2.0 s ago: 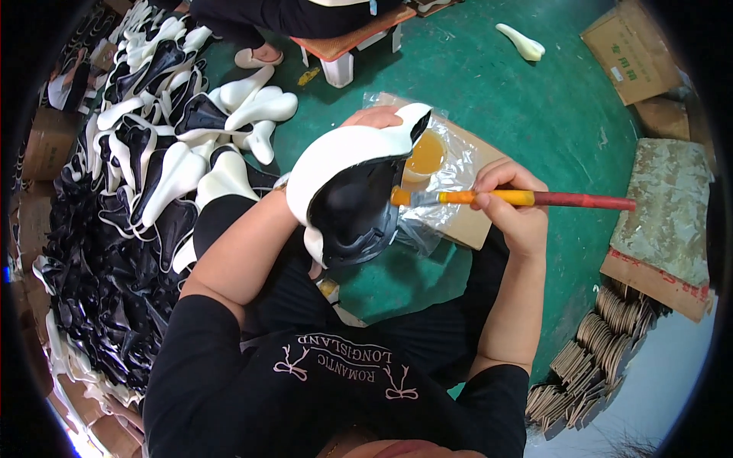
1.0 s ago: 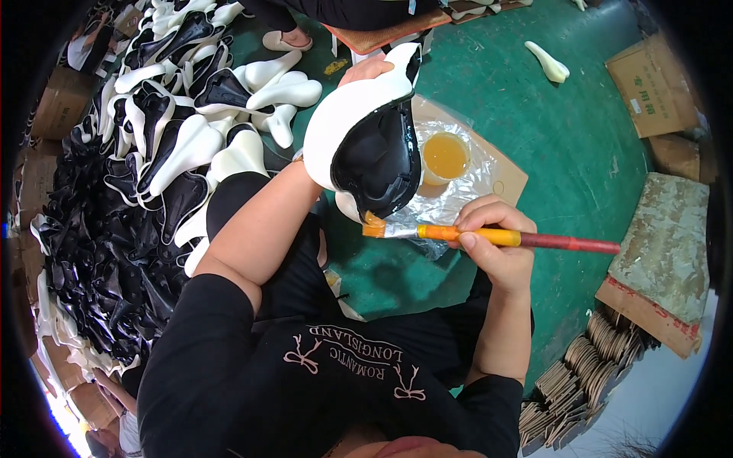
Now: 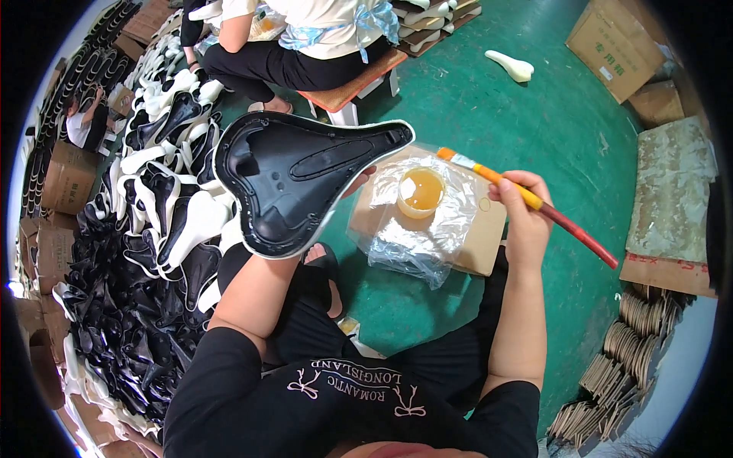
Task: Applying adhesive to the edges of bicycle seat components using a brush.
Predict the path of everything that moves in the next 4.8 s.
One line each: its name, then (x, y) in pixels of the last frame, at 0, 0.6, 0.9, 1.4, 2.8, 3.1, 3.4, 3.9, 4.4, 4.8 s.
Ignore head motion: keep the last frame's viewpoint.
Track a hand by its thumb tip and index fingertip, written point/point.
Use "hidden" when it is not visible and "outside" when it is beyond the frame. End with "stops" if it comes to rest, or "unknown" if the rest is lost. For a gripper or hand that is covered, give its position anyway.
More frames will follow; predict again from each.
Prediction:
paintbrush with yellow and red handle: (525, 197) (513, 185) (524, 181) (523, 194) (520, 217) (524, 221) (594, 223) (568, 203) (541, 184) (544, 191)
white foam bicycle saddle with black base: (295, 172) (392, 99) (316, 91) (266, 122) (374, 167) (370, 167) (459, 76) (505, 76) stops
white foam bicycle saddle with black base: (272, 192) (272, 192) (272, 192) (272, 192) (272, 192) (272, 192) (272, 192) (272, 192) (280, 184) (206, 174)
left hand: (355, 165)/(357, 146) (367, 185)/(374, 163) (286, 172)/(293, 144) (234, 184)/(235, 151) (317, 182)/(323, 152) (319, 178)/(326, 144) (417, 100)/(406, 71) (280, 183)/(274, 186) (282, 193)/(280, 200) (198, 246)/(227, 211)
right hand: (501, 183)/(504, 177) (506, 177)/(503, 170) (515, 172)/(514, 165) (510, 180)/(510, 173) (487, 204)/(490, 197) (492, 211)/(493, 204) (576, 207)/(579, 201) (560, 195)/(560, 186) (531, 179)/(532, 168) (533, 183)/(532, 172)

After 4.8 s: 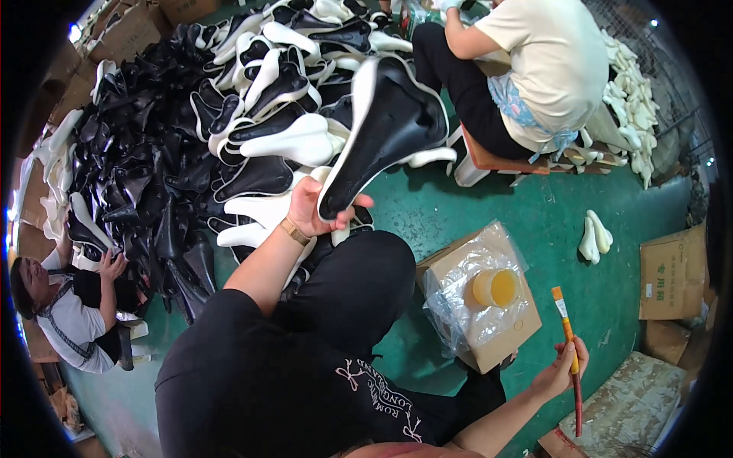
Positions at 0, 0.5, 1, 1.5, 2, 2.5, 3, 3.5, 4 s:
paintbrush with yellow and red handle: (573, 355) (572, 315) (569, 307) (570, 351) (565, 354) (531, 328) (547, 336) (545, 349) (549, 350)
white foam bicycle saddle with black base: (381, 128) (229, 198) (182, 233) (192, 255) (519, 328) (519, 330) (522, 316) (526, 314) (551, 324)
left hand: (318, 177)/(369, 175) (305, 157)/(359, 163) (296, 188)/(339, 178) (287, 205)/(351, 199) (415, 234)/(438, 217) (467, 263)/(461, 289) (469, 265)/(461, 288) (471, 259)/(461, 286) (476, 296)/(486, 264)
right hand: (572, 346)/(575, 338) (581, 341)/(582, 332) (572, 339)/(576, 329) (573, 342)/(576, 336) (565, 342)/(567, 337) (515, 312)/(518, 308) (537, 318)/(539, 315) (530, 332)/(534, 330) (532, 335)/(534, 332)

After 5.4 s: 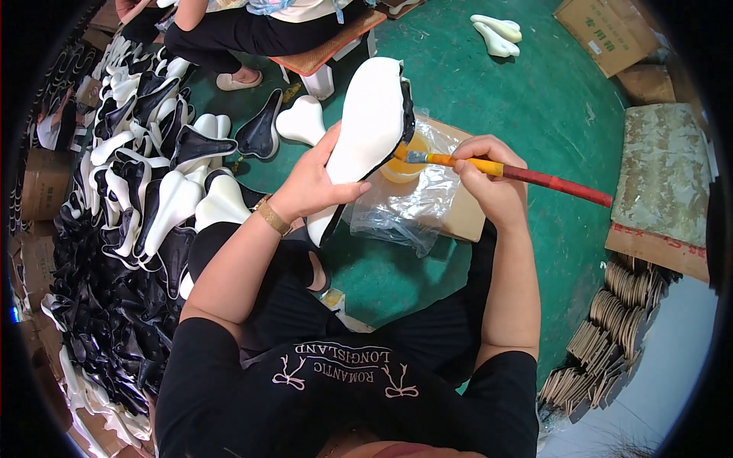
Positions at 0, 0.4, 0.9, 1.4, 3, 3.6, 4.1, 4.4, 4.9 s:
paintbrush with yellow and red handle: (499, 169) (494, 180) (496, 191) (484, 218) (505, 161) (506, 166) (491, 181) (490, 207) (475, 233)
white foam bicycle saddle with black base: (364, 140) (380, 124) (388, 119) (380, 112) (308, 206) (328, 204) (330, 191) (343, 194) (329, 167)
left hand: (368, 189)/(357, 119) (377, 123)/(373, 102) (378, 106)/(382, 95) (369, 100)/(371, 87) (358, 173)/(373, 137) (364, 176)/(380, 145) (346, 157)/(359, 129) (360, 165)/(376, 133) (344, 136)/(348, 104)
right hand: (460, 164)/(462, 159) (454, 174)/(455, 167) (460, 175)/(463, 169) (441, 214)/(441, 207) (467, 151)/(468, 148) (464, 163)/(466, 159) (465, 181)/(467, 172) (451, 214)/(451, 207) (425, 239)/(425, 230)

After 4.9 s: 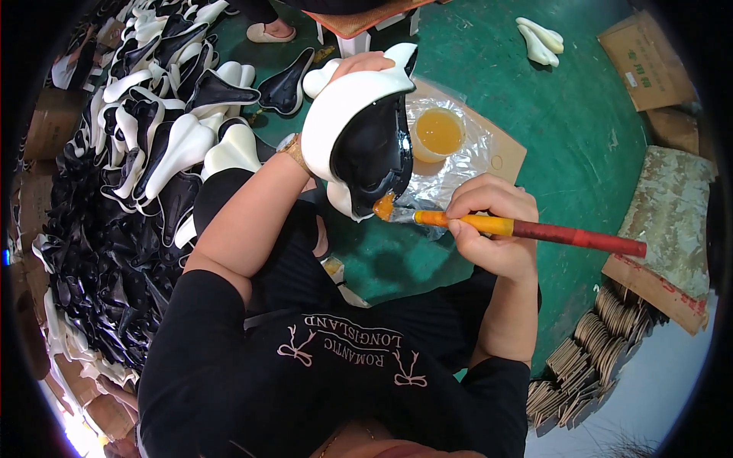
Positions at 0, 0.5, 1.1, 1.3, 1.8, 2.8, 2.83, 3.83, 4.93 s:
paintbrush with yellow and red handle: (507, 227) (486, 201) (531, 167) (507, 154) (520, 162) (564, 187) (561, 183) (584, 190) (556, 165)
white foam bicycle saddle with black base: (361, 132) (353, 115) (334, 73) (340, 55) (391, 112) (391, 98) (391, 95) (548, 91) (548, 91)
white foam bicycle saddle with black base: (320, 80) (320, 80) (320, 80) (320, 80) hidden hidden hidden (334, 87) (306, 114)
left hand: (385, 102)/(398, 71) (366, 72)/(369, 43) (335, 86)/(336, 46) (295, 85)/(297, 40) (345, 101)/(359, 69) (352, 100)/(366, 63) (353, 98)/(365, 61) (313, 104)/(315, 92) (289, 125)/(290, 117)
right hand: (457, 222)/(459, 213) (458, 196)/(458, 190) (498, 151)/(503, 147) (478, 145)/(480, 143) (495, 149)/(501, 141) (535, 163)/(541, 159) (534, 163)/(541, 160) (578, 179)/(579, 171) (553, 155)/(556, 149)

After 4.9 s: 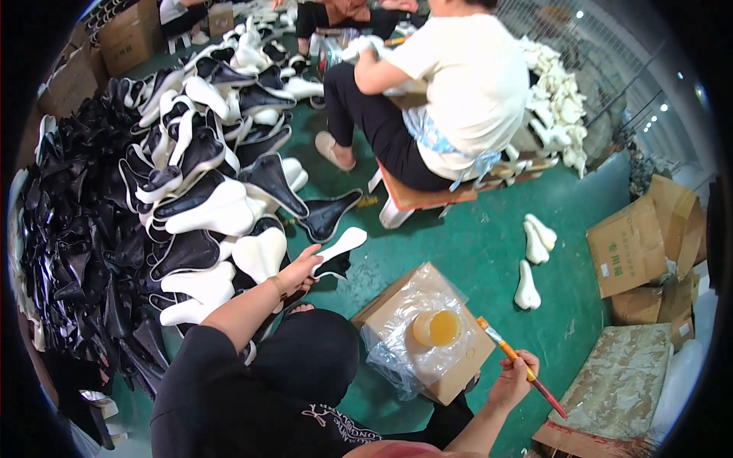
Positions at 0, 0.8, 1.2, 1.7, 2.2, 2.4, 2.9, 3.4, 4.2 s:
paintbrush with yellow and red handle: (520, 365) (516, 378) (497, 360) (504, 362) (501, 367) (501, 372) (505, 375) (503, 369) (507, 364)
white foam bicycle saddle with black base: (337, 254) (399, 244) (390, 318) (396, 332) (404, 337) (407, 330) (412, 325) (414, 316) (419, 311)
left hand: (322, 259)/(323, 249) (370, 228)/(416, 252) (396, 294)/(399, 317) (408, 321)/(404, 327) (413, 330)/(414, 335) (417, 315)/(410, 335) (422, 331)/(418, 312) (408, 347)/(420, 296) (398, 344)/(424, 290)
right hand: (520, 359)/(523, 354) (509, 368)/(511, 366) (478, 347)/(482, 342) (489, 347)/(490, 344) (486, 350)/(489, 347) (483, 357)/(487, 353) (483, 362)/(486, 358) (481, 357)/(482, 354) (490, 349)/(492, 345)

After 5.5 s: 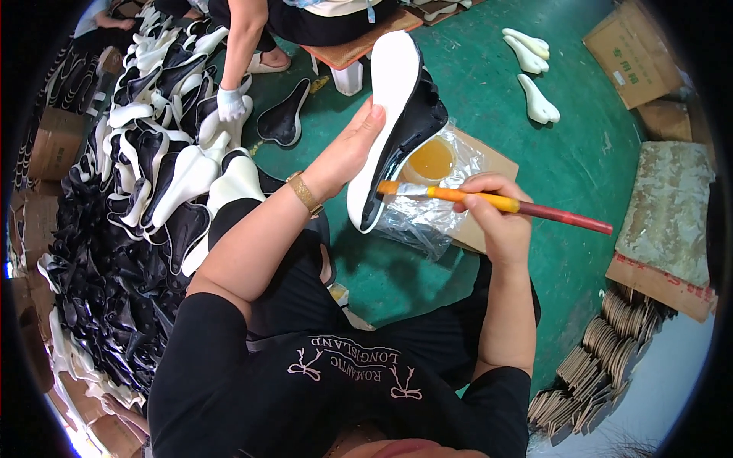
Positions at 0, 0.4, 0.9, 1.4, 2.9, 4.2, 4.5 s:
paintbrush with yellow and red handle: (498, 203) (482, 229) (481, 223) (505, 176) (531, 185) (531, 178) (524, 201)
white foam bicycle saddle with black base: (396, 120) (397, 120) (391, 111) (294, 121) (334, 191) (375, 190) (374, 178)
left hand: (383, 107)/(394, 97) (391, 113)/(391, 89) (379, 105)/(382, 82) (361, 148)/(356, 98) (388, 153)/(403, 142) (411, 167)/(427, 139) (408, 158)/(423, 129)
right hand: (467, 197)/(469, 188) (441, 218)/(441, 208) (441, 219)/(442, 210) (473, 166)/(476, 163) (496, 168)/(496, 165) (497, 167)/(497, 162) (485, 199)/(486, 194)

